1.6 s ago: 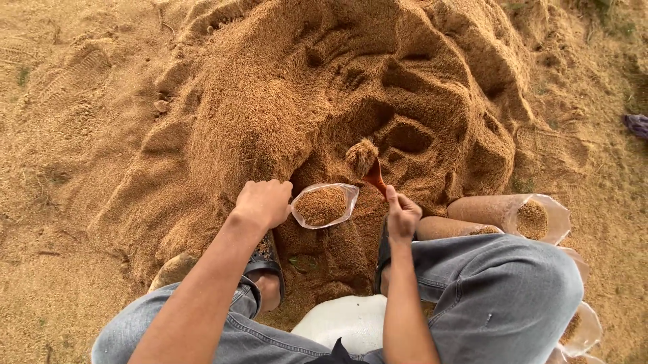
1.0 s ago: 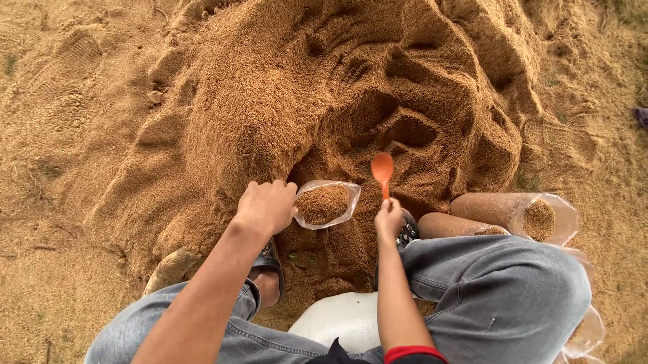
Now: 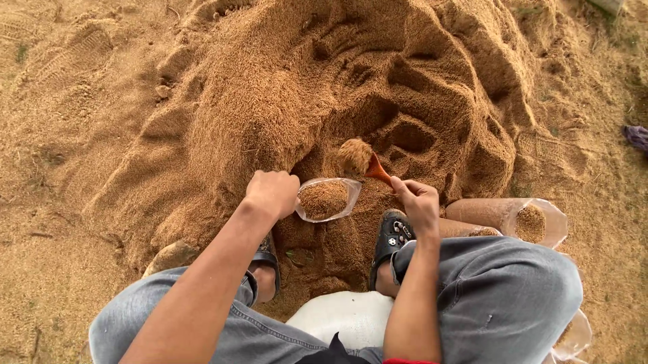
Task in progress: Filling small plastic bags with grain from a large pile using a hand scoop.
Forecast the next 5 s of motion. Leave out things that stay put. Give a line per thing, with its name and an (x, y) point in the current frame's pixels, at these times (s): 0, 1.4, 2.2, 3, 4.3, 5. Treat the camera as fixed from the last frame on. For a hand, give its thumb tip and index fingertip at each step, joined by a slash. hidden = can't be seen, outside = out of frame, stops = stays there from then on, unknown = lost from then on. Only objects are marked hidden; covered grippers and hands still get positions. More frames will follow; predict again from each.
orange plastic scoop: (376, 169) (340, 174) (354, 167) (344, 169) (331, 172) (354, 162)
left hand: (299, 207)/(287, 199) (292, 207)/(284, 195) (291, 205)/(280, 200) (288, 206)/(279, 196) stops
right hand: (391, 180)/(390, 191) (348, 198)/(346, 199) (374, 182)/(371, 174) (358, 185)/(354, 187) (335, 190)/(329, 187) (373, 170)/(369, 182)

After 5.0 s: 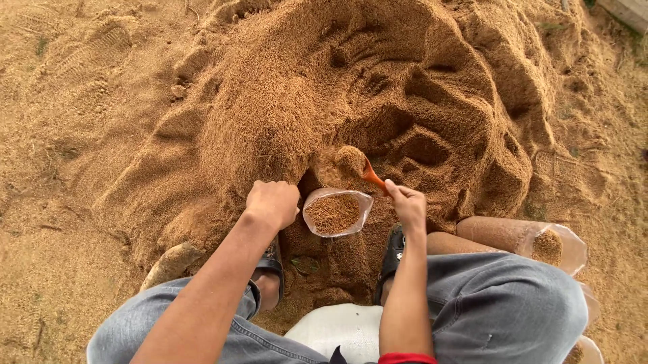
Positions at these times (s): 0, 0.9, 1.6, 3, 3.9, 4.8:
orange plastic scoop: (369, 173) (385, 168) (348, 177) (341, 176) (367, 176) (388, 169)
left hand: (296, 213)/(286, 207) (298, 217)/(289, 212) (297, 217)/(292, 212) (298, 216)/(294, 210) (301, 214)/(294, 208) (311, 215)/(304, 222)
right hand: (387, 182)/(383, 194) (383, 197)/(384, 190) (360, 196)/(357, 200) (360, 196)/(356, 195) (389, 185)/(385, 195) (405, 206)/(393, 207)

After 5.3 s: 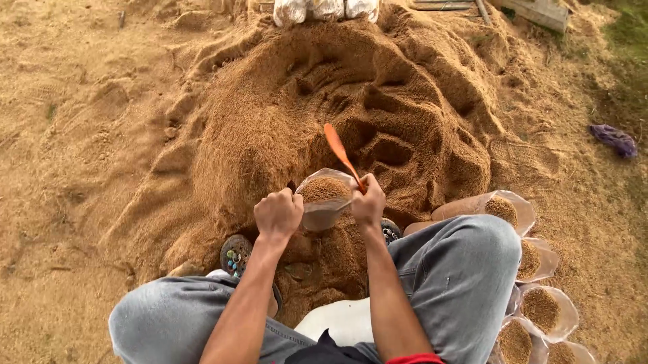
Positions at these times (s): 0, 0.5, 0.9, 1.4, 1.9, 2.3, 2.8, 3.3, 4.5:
orange plastic scoop: (342, 155) (369, 141) (372, 150) (383, 158) (302, 189) (318, 239) (299, 225) (330, 201) (296, 238)
clear plastic bag of grain: (325, 198) (341, 185) (345, 189) (349, 193) stops
left hand: (299, 207)/(294, 210) (312, 204)/(308, 207) (318, 192)/(314, 199) (336, 199)/(322, 209) (267, 146)/(265, 161) (273, 165)/(266, 173) (266, 162)/(262, 167) (280, 156)/(271, 161) (276, 163)/(271, 168)
right hand: (354, 180)/(353, 186) (366, 177)/(365, 181) (376, 175)/(372, 178) (375, 176)/(382, 181) (316, 211)/(310, 214) (326, 253)/(323, 255) (311, 235)/(308, 242) (342, 221)/(334, 230) (305, 247)/(303, 250)

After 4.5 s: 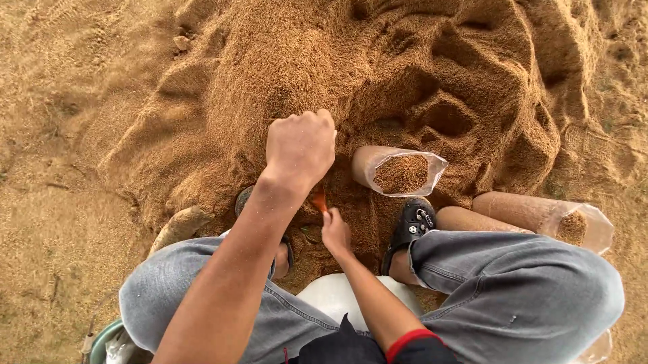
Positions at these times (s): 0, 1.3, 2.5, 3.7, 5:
orange plastic scoop: (320, 201) (394, 185) (342, 189) (331, 193) (333, 205)
left hand: (327, 130)/(318, 133) (345, 150)/(327, 144) (340, 146)/(323, 140) (339, 148)/(328, 141) (344, 153)/(325, 143)
right hand: (328, 214)/(325, 215) (403, 214)/(390, 226) (352, 207)/(344, 211) (340, 213)/(339, 210) (351, 228)/(344, 230)

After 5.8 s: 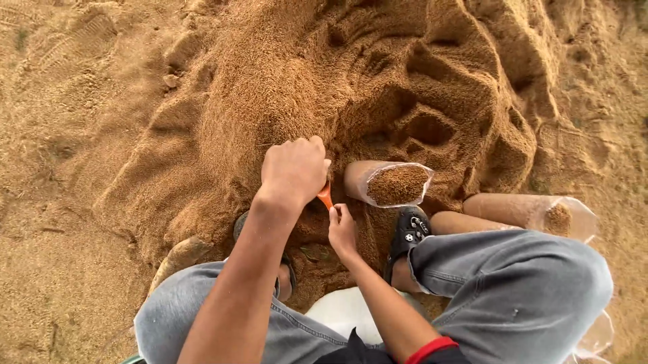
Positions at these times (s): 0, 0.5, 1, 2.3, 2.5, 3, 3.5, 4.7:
orange plastic scoop: (325, 196) (371, 204) (330, 214) (372, 205) (384, 204) (331, 220) (317, 204) (429, 170)
left hand: (325, 164)/(311, 158) (333, 168)/(315, 164) (334, 169)/(316, 156) (331, 170)/(311, 166) (330, 171)/(310, 167) (330, 172)/(311, 165) (323, 171)/(307, 164) (372, 185)/(351, 186)
right hand: (335, 209)/(331, 211) (381, 235)/(375, 236) (349, 235)/(341, 237) (384, 236)/(378, 243) (395, 233)/(384, 242) (343, 237)/(338, 234) (327, 216)/(323, 214) (415, 190)/(431, 196)

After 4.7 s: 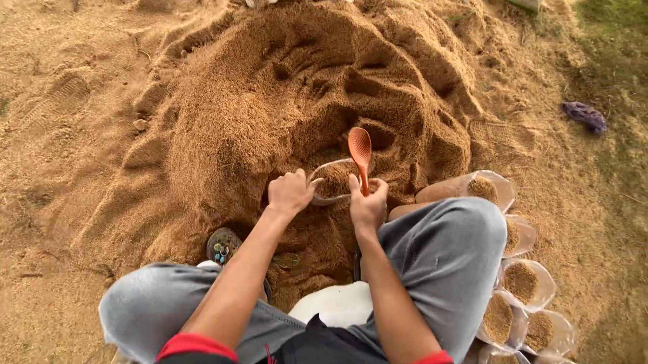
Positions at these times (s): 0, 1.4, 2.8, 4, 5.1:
orange plastic scoop: (361, 159) (313, 181) (298, 175) (311, 187) (332, 171)
clear plastic bag of grain: (333, 181) (297, 217) (291, 209) (299, 219) (296, 217)
left hand: (318, 179)/(302, 184) (271, 224)/(275, 236) (265, 222)/(266, 233) (277, 210)/(263, 227) (263, 194)/(261, 222)
right hand: (352, 176)/(370, 182) (320, 200)/(323, 208) (318, 198)/(317, 207) (320, 191)/(320, 198) (343, 187)/(343, 184)

